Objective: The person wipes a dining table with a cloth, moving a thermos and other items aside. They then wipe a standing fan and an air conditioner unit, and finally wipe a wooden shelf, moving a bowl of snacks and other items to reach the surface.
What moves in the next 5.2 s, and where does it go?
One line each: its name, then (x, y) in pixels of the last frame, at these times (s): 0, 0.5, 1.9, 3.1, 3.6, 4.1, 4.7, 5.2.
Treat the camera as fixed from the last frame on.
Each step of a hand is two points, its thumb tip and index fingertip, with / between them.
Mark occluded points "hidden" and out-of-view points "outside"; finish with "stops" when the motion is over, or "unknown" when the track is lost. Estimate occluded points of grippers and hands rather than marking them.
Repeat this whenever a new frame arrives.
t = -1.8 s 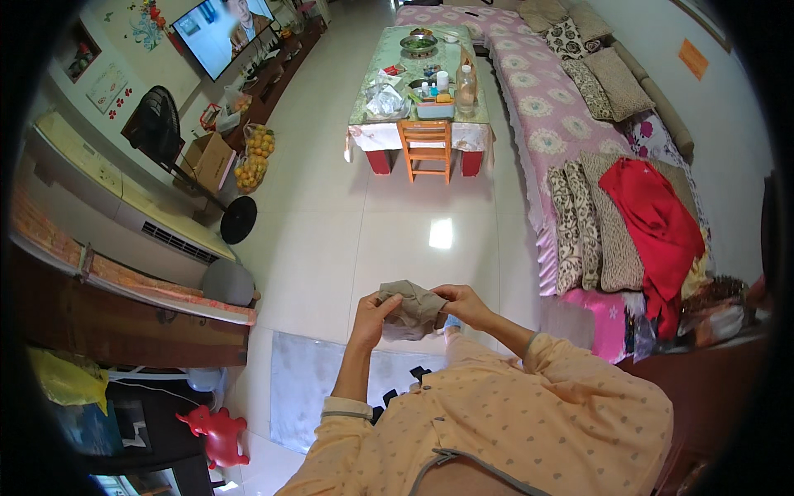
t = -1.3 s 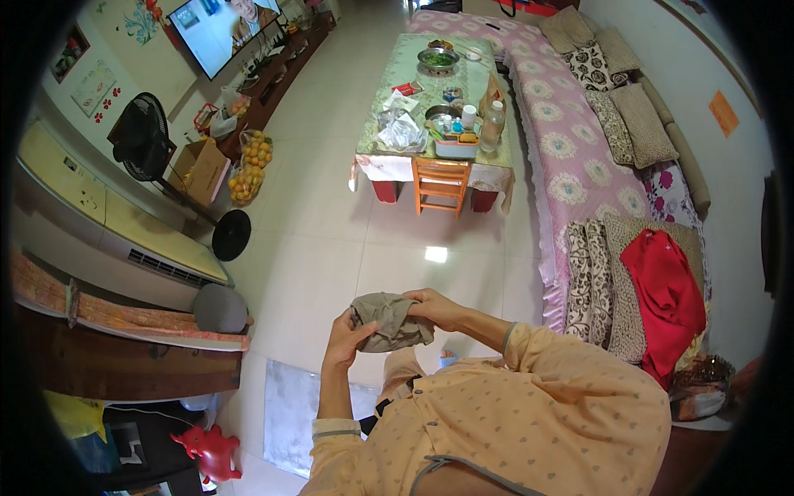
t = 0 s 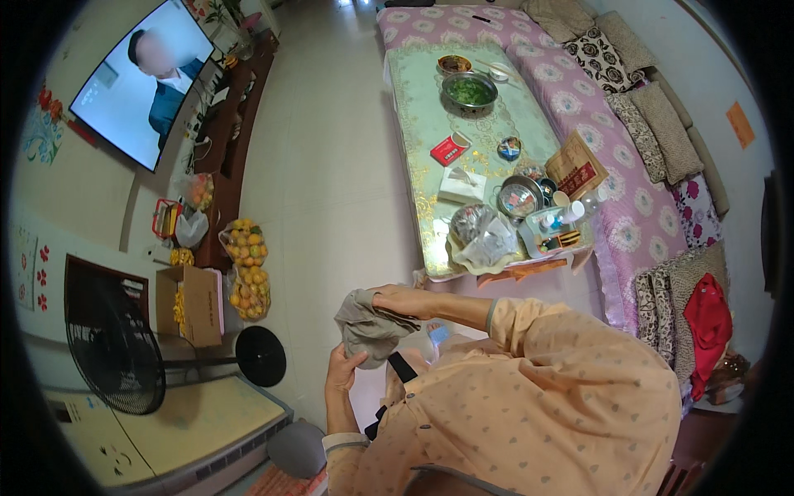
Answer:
gray-brown cleaning cloth: (371, 326) (291, 241) (328, 116) (432, 140) (432, 144) (406, 97) (335, 15) (321, 1)
left hand: (366, 353)/(362, 337) (289, 256)/(300, 253) (322, 107)/(331, 99) (369, 96)/(371, 98) (351, 94)/(354, 95) (330, 65)/(332, 66) (325, 11)/(330, 19) outside/(314, 2)
right hand: (369, 302)/(363, 312) (292, 245)/(289, 235) (337, 129)/(337, 127) (408, 138)/(430, 135) (416, 136)/(430, 141) (406, 91)/(415, 94) (341, 12)/(338, 10) outside/(322, 2)

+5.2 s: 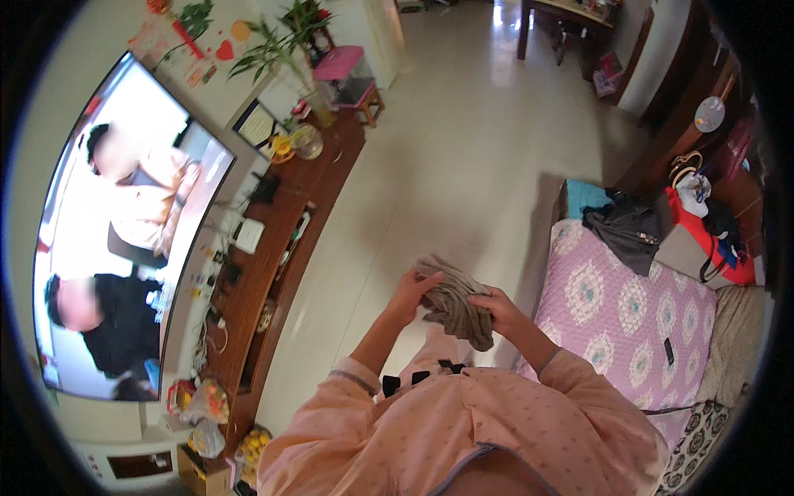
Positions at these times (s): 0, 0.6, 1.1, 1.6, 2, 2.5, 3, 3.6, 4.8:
gray-brown cleaning cloth: (455, 303) (494, 137) (501, 52) (503, 27) (510, 20) (501, 2) outside outside (541, 4)
left hand: (438, 274)/(439, 270) (476, 130)/(480, 135) (476, 46)/(479, 44) (490, 22)/(494, 26) (500, 20)/(505, 19) outside outside outside outside
right hand: (470, 295)/(462, 289) (510, 125)/(502, 123) (520, 54)/(516, 53) (508, 19)/(506, 18) (517, 16)/(516, 18) (512, 2)/(511, 4) outside outside (537, 4)/(543, 3)

